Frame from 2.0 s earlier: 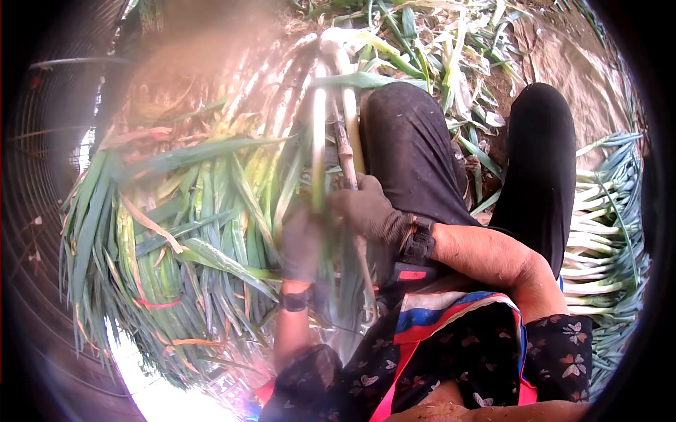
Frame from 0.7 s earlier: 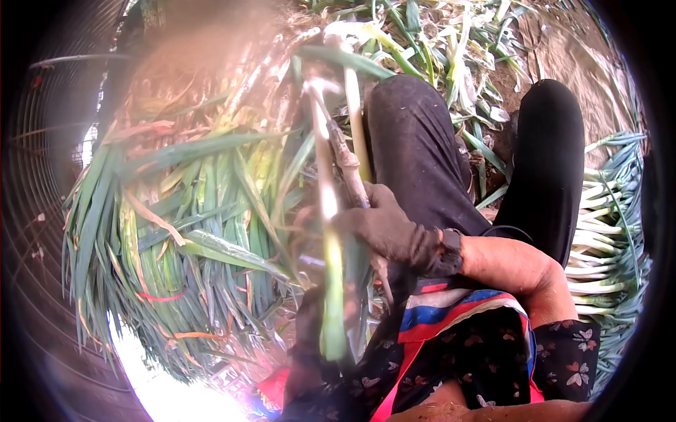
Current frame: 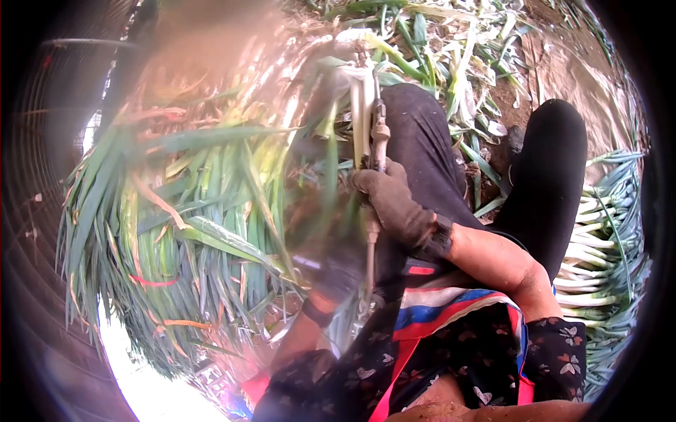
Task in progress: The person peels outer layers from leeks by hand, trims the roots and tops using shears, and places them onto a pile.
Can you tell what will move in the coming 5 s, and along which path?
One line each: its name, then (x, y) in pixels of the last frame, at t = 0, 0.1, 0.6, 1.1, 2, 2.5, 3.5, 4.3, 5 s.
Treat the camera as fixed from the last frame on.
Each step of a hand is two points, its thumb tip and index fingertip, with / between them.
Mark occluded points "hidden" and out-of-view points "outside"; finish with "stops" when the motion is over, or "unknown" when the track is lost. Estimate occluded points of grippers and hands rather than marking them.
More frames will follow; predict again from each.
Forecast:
metal spray nozzle with hose: (379, 148) (373, 156) (313, 207) (323, 214) (319, 223) (331, 207) (342, 137) (330, 139) (328, 164)
leek with white stalk: (358, 158) (356, 162) (359, 188) (359, 188) (359, 188) (359, 188) hidden hidden hidden
thick leek with white stalk: hidden hidden (269, 156) (284, 156) (279, 163) (297, 158) (315, 158) (316, 170) (310, 185)
left hand: (362, 240)/(358, 226) (361, 244)/(358, 228) (263, 172)/(249, 159) (285, 172)/(275, 175) (273, 182)/(264, 179) (288, 185)/(280, 184) (322, 185)/(316, 173) (324, 219)/(318, 209) (327, 227)/(309, 213)
right hand: (355, 176)/(355, 176) (352, 184)/(349, 183) (316, 242)/(315, 237) (321, 253)/(322, 244) (317, 262)/(326, 245) (321, 243)/(326, 232) (332, 178)/(326, 173) (318, 170)/(324, 171) (318, 204)/(321, 195)

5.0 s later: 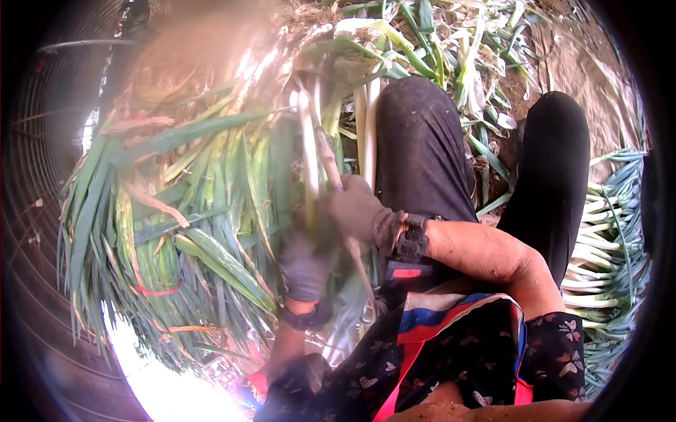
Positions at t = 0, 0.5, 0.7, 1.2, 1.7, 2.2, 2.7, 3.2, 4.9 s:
metal spray nozzle with hose: (331, 167) (331, 182) (340, 185) (367, 190) (332, 207) (336, 230) (330, 238) (326, 247) (347, 217)
thick leek with white stalk: (312, 192) (306, 216) (320, 220) (361, 198) stops
pair of leeks: hidden hidden hidden hidden hidden (296, 148) (296, 148) (285, 155) (279, 129)
left hand: (331, 235)/(311, 221) (327, 269)/(310, 253) (335, 278)/(328, 263) (294, 194)/(278, 174) (241, 167)/(214, 156) (301, 200)/(277, 187) (279, 196)/(275, 194) (268, 188)/(269, 186) (277, 162)/(271, 158)
right hand: (321, 213)/(323, 201) (323, 222)/(332, 211) (333, 226)/(338, 215) (348, 241)/(347, 224) (331, 250)/(325, 242) (340, 271)/(345, 269) (340, 279)/(343, 273) (341, 286)/(343, 284) (343, 259)/(351, 250)

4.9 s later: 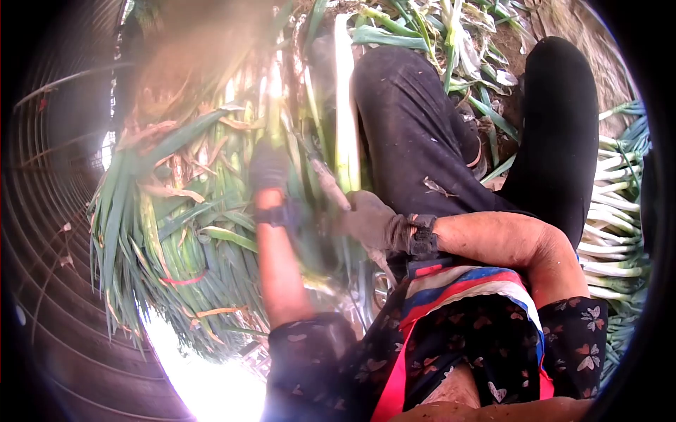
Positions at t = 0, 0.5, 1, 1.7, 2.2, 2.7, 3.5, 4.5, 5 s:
metal spray nozzle with hose: (333, 188) (333, 183) (313, 126) (307, 151) (316, 181) (297, 132) (329, 139) (315, 172) (310, 209)
pair of leeks: (274, 118) (295, 121) (298, 141) (271, 158) (277, 157) (295, 169) (306, 173) (334, 175) (334, 175)
leek with green leaves: hidden hidden hidden hidden hidden hidden hidden (270, 163) (276, 147)
left hand: (276, 148)/(270, 146) (306, 143)/(297, 137) (326, 189)/(311, 178) (289, 190)/(293, 185) (298, 188)/(296, 185) (329, 217)/(314, 203) (322, 218)/(320, 201) (311, 223)/(306, 211) (288, 165)/(270, 155)
right hand: (331, 228)/(343, 219) (329, 220)/(338, 218) (314, 171)/(310, 166) (302, 189)/(311, 183) (318, 221)/(325, 220) (305, 170)/(300, 167) (333, 188)/(332, 186) (309, 211)/(311, 203) (299, 244)/(315, 236)

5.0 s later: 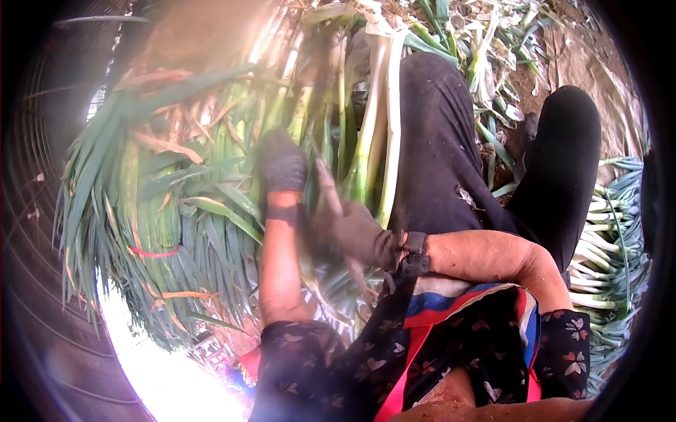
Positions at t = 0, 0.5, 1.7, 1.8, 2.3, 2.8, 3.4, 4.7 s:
metal spray nozzle with hose: (330, 191) (333, 187) (333, 99) (331, 94) (335, 107) (334, 133) (367, 134) (344, 176)
leek with green leaves: (298, 121) (303, 123) (320, 138) (317, 142) (314, 152) (304, 152) (352, 153) (349, 141)
left hand: (300, 146)/(284, 131) (302, 147)/(292, 138) (327, 173)/(317, 166) (320, 184)/(311, 177) (300, 199)/(310, 191) (299, 195)/(307, 185) (364, 213)/(357, 193) (316, 156)/(305, 155)
right hand: (314, 226)/(326, 223) (326, 226)/(330, 225) (325, 138)/(319, 133) (321, 134)/(315, 126) (330, 143)/(320, 137) (326, 182)/(318, 180) (345, 177)/(348, 179) (328, 226)/(332, 225)

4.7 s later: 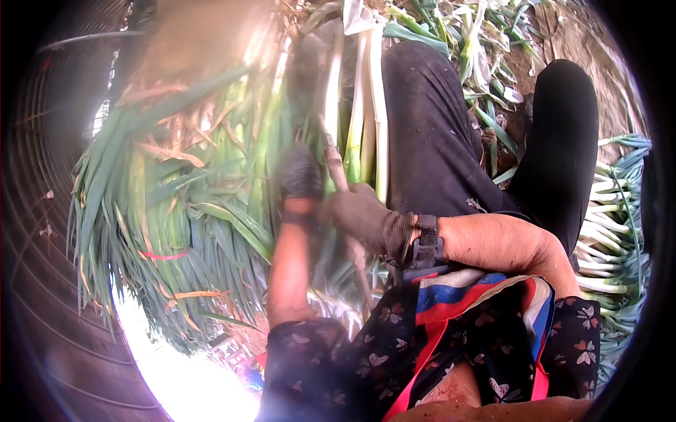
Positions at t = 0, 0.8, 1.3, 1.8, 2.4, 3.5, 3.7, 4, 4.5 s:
metal spray nozzle with hose: (336, 169) (324, 185) (334, 161) (332, 168) (337, 163) (336, 142) (339, 111) (339, 54) (333, 88)
leek with broad leaves: hidden (298, 111) (288, 102) (293, 114) (311, 116) (304, 120) (308, 139) (307, 141) (298, 135)
left hand: (313, 152)/(302, 152) (292, 141)/(280, 138) (277, 88)/(280, 86) (282, 108)/(284, 112) (250, 61)/(264, 58) (309, 148)/(300, 143) (314, 161)/(307, 151) (312, 154)/(306, 148) (299, 152)/(307, 153)
right hand: (322, 218)/(328, 218) (327, 231)/(324, 230) (330, 202)/(341, 201) (328, 210)/(339, 204) (323, 186)/(332, 184) (320, 180)/(319, 180) (322, 151)/(321, 151) (327, 79)/(322, 79) (335, 129)/(321, 128)

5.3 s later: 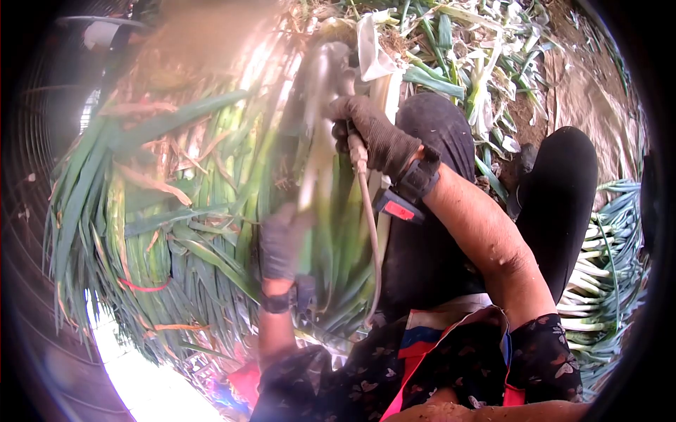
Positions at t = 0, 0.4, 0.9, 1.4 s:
metal spray nozzle with hose: (350, 105) (345, 136) (366, 154) (375, 193)
leek with broad leaves: (306, 195) (303, 201) (297, 225) (281, 218)
left hand: (307, 215)/(310, 216) (305, 221)/(306, 216) (299, 244)/(288, 238) (292, 246)/(275, 240)
right hand: (328, 103)/(336, 118) (324, 155)/(335, 171) (342, 194)/(350, 203) (364, 242)/(365, 229)

